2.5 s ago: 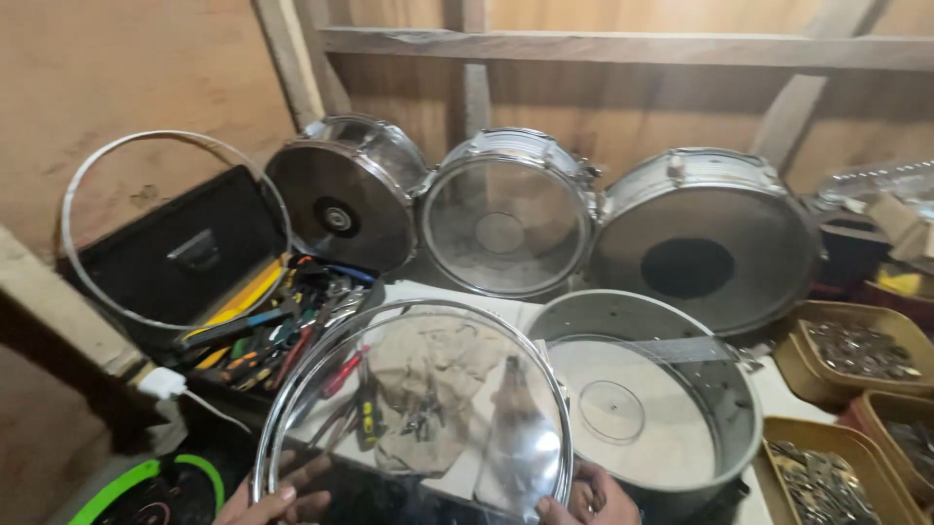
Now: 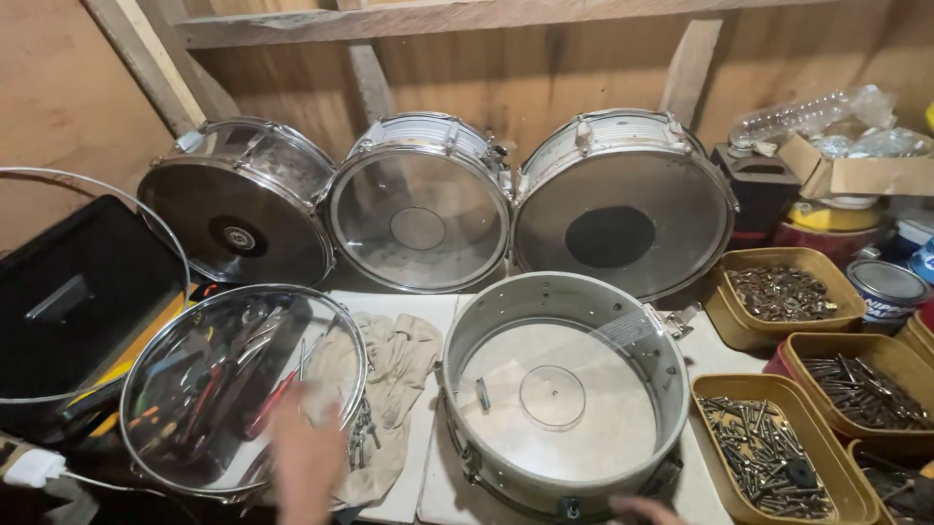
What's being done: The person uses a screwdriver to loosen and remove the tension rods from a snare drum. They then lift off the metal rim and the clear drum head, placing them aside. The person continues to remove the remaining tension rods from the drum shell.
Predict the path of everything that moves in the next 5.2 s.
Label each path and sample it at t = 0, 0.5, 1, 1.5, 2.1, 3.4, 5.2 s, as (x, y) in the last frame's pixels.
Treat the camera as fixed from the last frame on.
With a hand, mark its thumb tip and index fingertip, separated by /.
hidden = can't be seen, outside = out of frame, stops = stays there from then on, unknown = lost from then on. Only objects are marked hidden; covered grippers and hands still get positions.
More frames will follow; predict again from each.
chrome rim with clear drum head: (244, 388) (244, 388) (244, 388) (244, 388) (244, 388) (248, 386) (449, 354)
left hand: (331, 406)/(319, 390) (468, 413)/(459, 390) (406, 418)/(420, 423) (417, 439)/(425, 441) (433, 453)/(434, 445) (237, 484)/(259, 503) unknown

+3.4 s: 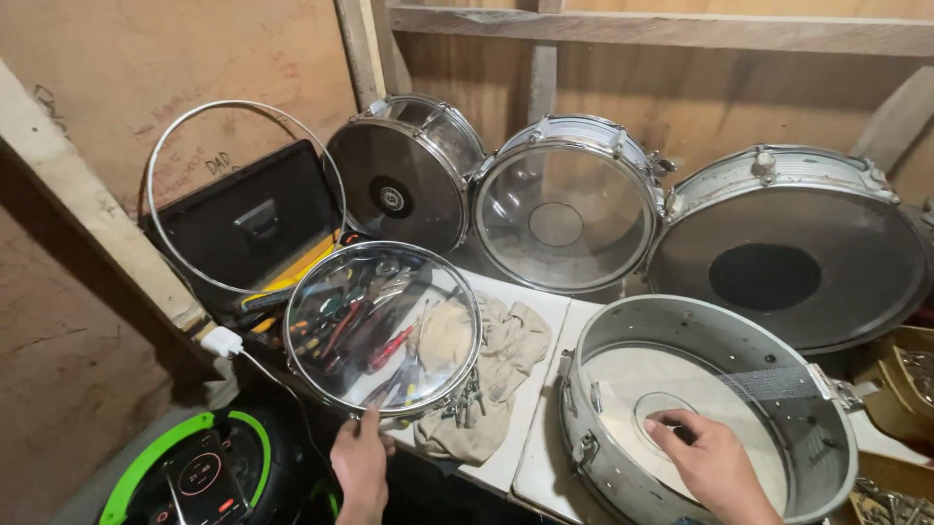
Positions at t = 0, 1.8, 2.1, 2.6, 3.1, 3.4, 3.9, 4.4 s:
chrome rim with clear drum head: (382, 328) (592, 342) (644, 387) (664, 376) (639, 375) (632, 380) (627, 391) (630, 391)
right hand: (649, 425)/(648, 430) (882, 428)/(743, 408) (842, 479)/(851, 486) (848, 458)/(842, 456) (801, 456)/(786, 410) (801, 439)/(782, 405) (815, 432)/(795, 433) (823, 429)/(807, 447)

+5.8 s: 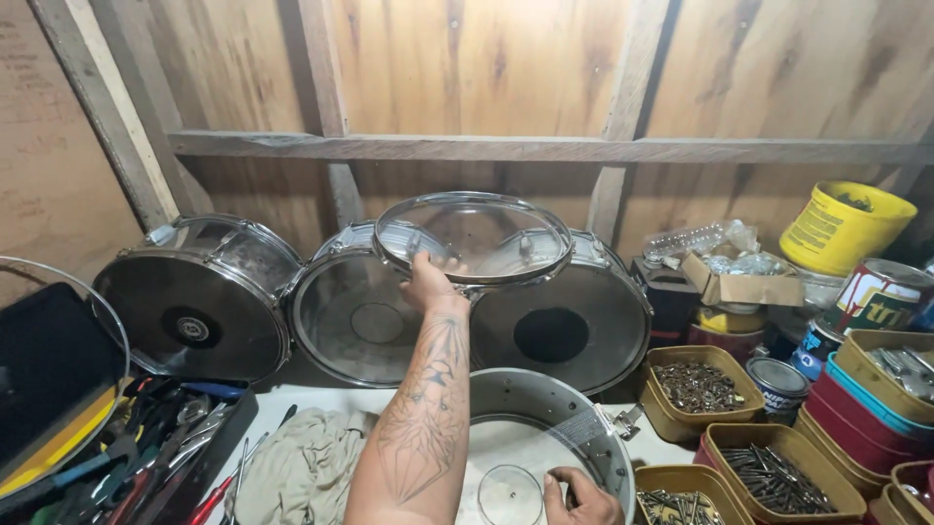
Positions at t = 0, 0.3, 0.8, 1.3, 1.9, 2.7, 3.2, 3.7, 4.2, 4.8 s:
black and yellow screwdriver: (233, 503) (233, 503) (233, 503) outside outside outside outside outside stops
left hand: (430, 253)/(426, 268) (420, 249)/(421, 269) (385, 333)/(372, 333) outside outside outside outside outside outside outside
right hand: (548, 477)/(547, 482) (548, 480)/(548, 480) (553, 476)/(557, 474) (524, 494)/(532, 491) (392, 496)/(416, 511) (423, 518)/outside outside/(415, 522) outside stops

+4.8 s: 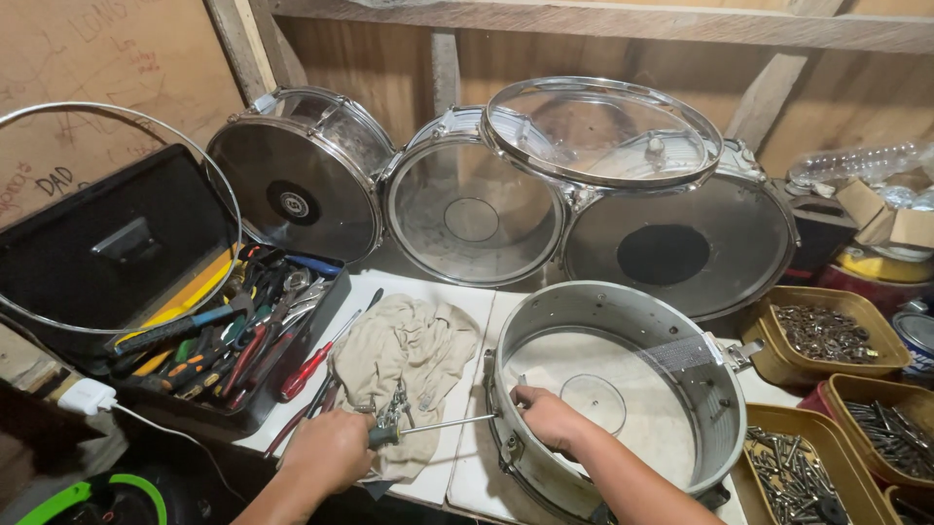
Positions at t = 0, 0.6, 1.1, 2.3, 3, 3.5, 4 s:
black and yellow screwdriver: (394, 433) (396, 435) (396, 437) (311, 409) (338, 396) (340, 392) hidden
left hand: (373, 456)/(363, 444) (371, 458)/(368, 439) (366, 459)/(363, 447) (311, 427)/(292, 422) (344, 425)/(338, 394) (347, 427)/(341, 394) (517, 365)/(517, 344)
right hand: (521, 420)/(508, 418) (510, 408)/(508, 411) (549, 428)/(536, 423) (540, 434)/(540, 427) (576, 422)/(582, 419) (585, 417)/(589, 417) (528, 416)/(537, 400)

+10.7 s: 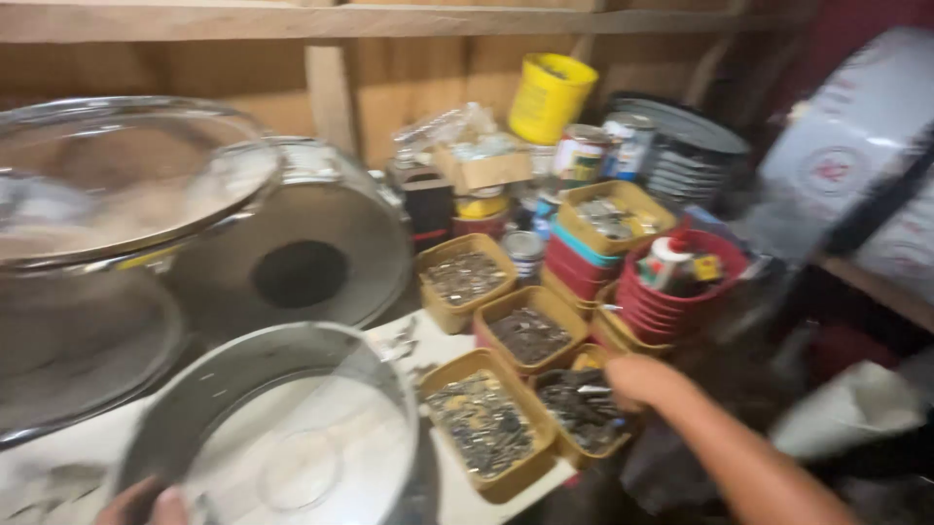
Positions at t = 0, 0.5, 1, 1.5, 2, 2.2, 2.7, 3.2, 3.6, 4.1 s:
small metal socket wrench: hidden (191, 523) (163, 467) (141, 480) (155, 476) (159, 470) (129, 482) (140, 475) (127, 483) (136, 481)
left hand: (172, 489)/(166, 478) outside/(74, 524) outside outside outside outside outside outside outside outside
right hand: (625, 396)/(628, 399) (345, 415)/(349, 419) (148, 468)/(167, 482) (124, 490)/(147, 508) (136, 486)/(160, 506) (138, 476)/(165, 491) (110, 491)/(134, 513) (126, 488)/(147, 497) (124, 491)/(142, 503) (141, 520)/(139, 510)

